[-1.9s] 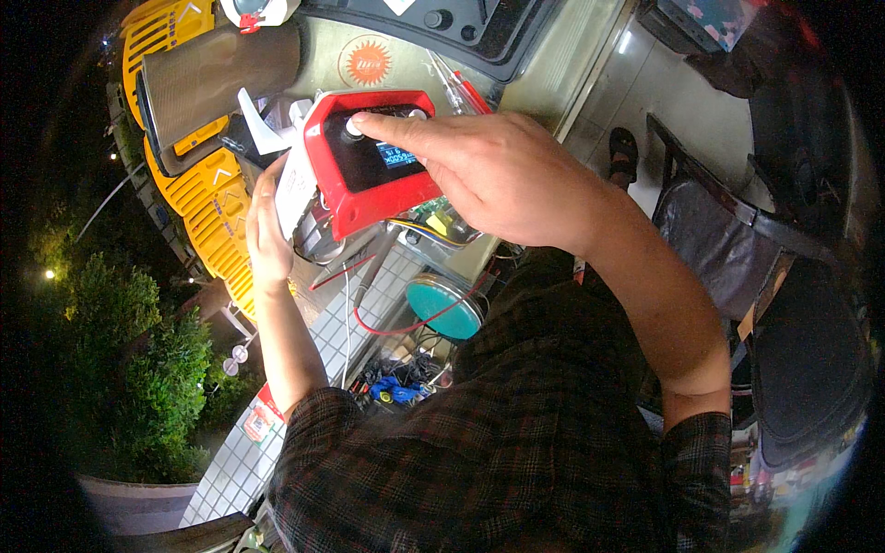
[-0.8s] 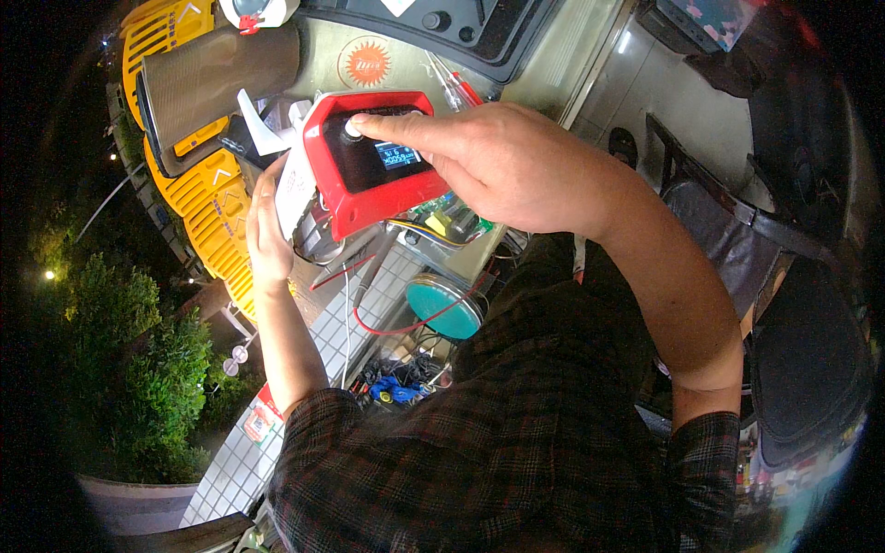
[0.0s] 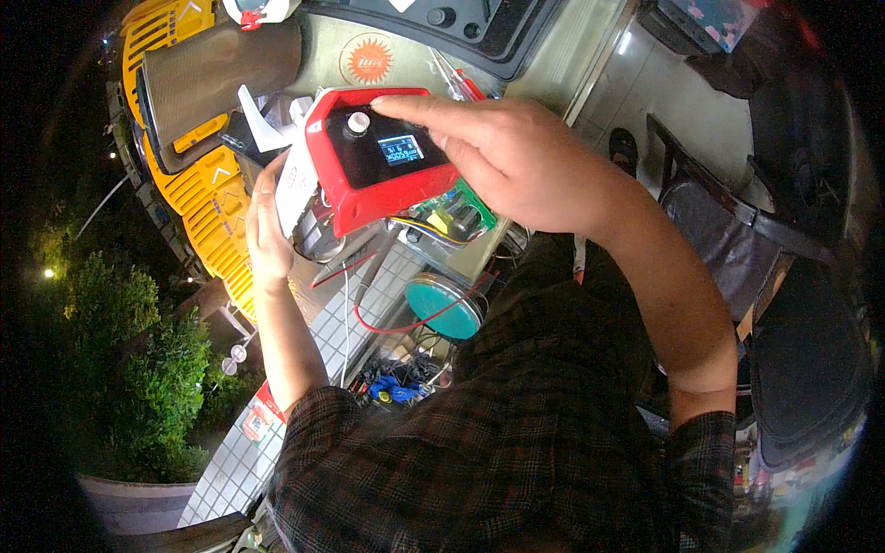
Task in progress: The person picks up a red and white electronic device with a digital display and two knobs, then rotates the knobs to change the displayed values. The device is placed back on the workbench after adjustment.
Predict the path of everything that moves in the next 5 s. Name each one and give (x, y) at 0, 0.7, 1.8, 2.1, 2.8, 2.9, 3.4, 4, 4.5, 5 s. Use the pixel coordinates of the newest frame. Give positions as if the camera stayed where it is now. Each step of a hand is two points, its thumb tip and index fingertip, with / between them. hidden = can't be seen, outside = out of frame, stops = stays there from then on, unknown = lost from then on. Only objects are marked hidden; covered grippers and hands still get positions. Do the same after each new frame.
right hand: (440, 138)/(384, 104) (450, 136)/(405, 104) (446, 158)/(380, 121) (445, 163)/(377, 126) (443, 153)/(372, 122) (439, 150)/(369, 119) (438, 150)/(371, 119) (432, 145)/(362, 115) (439, 149)/(364, 126) (439, 147)/(366, 128)

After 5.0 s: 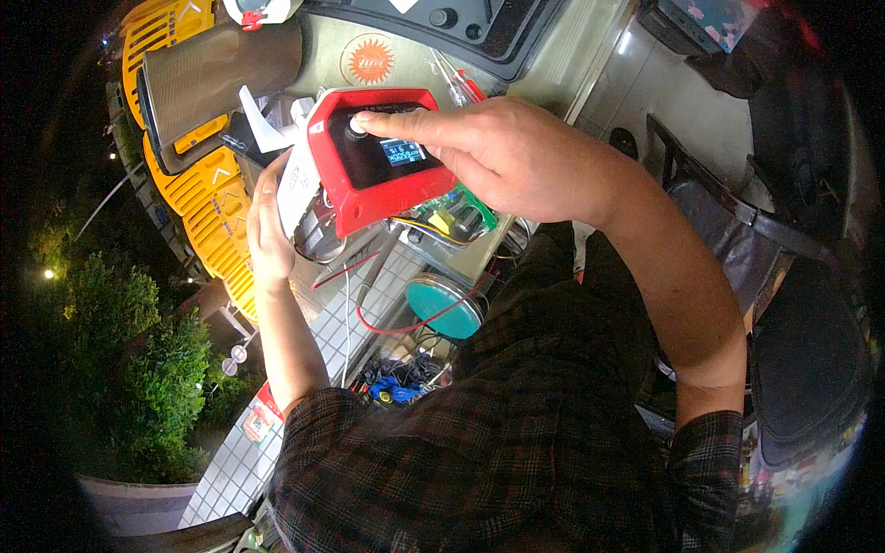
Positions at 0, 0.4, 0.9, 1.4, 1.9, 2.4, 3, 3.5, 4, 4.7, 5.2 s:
right hand: (441, 147)/(367, 128) (437, 147)/(364, 128) (438, 149)/(370, 122) (433, 132)/(368, 97) (437, 144)/(381, 120) (439, 155)/(371, 127) stops

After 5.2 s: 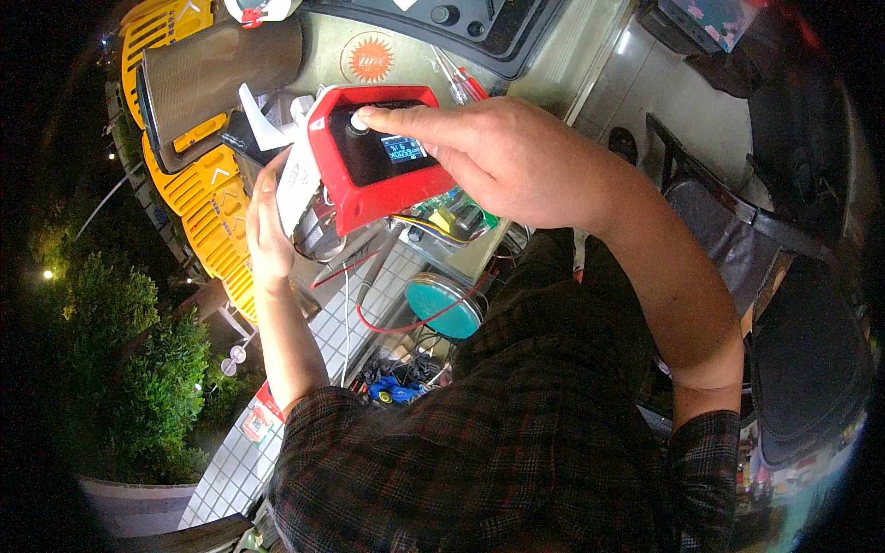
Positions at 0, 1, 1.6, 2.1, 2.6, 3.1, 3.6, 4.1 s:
right hand: (439, 151)/(373, 122) (443, 151)/(377, 122) (430, 131)/(360, 111) (438, 153)/(383, 117) (426, 140)/(368, 109) (428, 125)/(371, 96) (421, 131)/(366, 103) (423, 129)/(368, 105)

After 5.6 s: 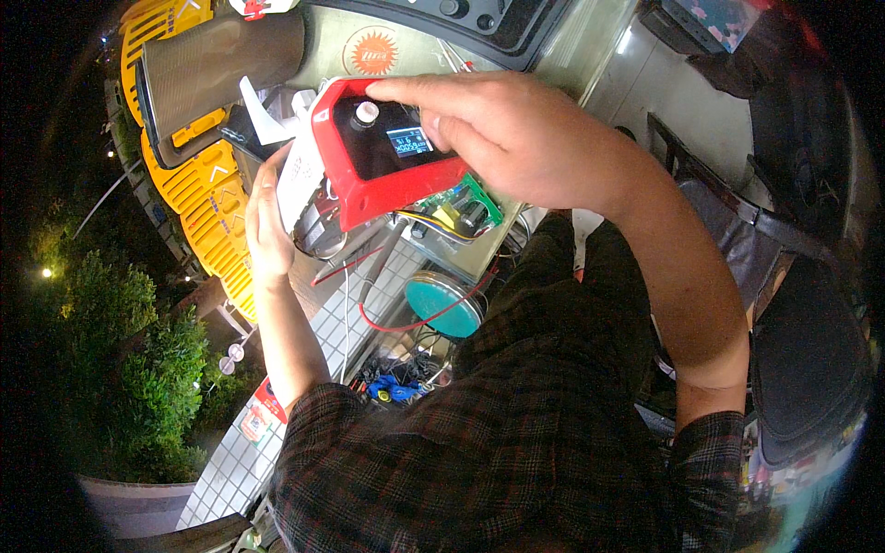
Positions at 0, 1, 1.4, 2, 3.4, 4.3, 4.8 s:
right hand: (430, 118)/(376, 86) (464, 121)/(435, 90) (467, 125)/(440, 96) (468, 127)/(440, 95) (445, 152)/(385, 112) (476, 148)/(445, 104) (465, 145)/(443, 105)

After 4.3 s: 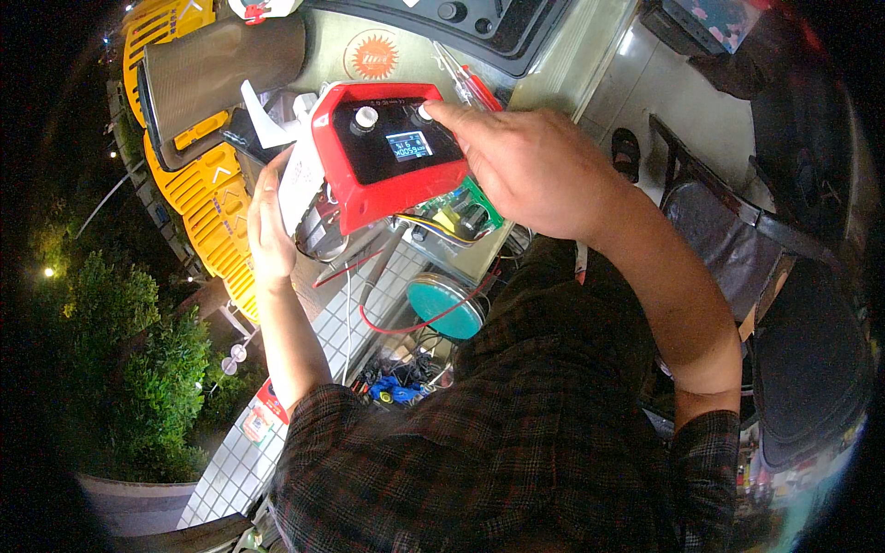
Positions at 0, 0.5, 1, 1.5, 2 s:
right hand: (475, 151)/(445, 108) (464, 149)/(443, 109) (465, 146)/(437, 106) (467, 135)/(435, 103) (493, 110)/(461, 89)

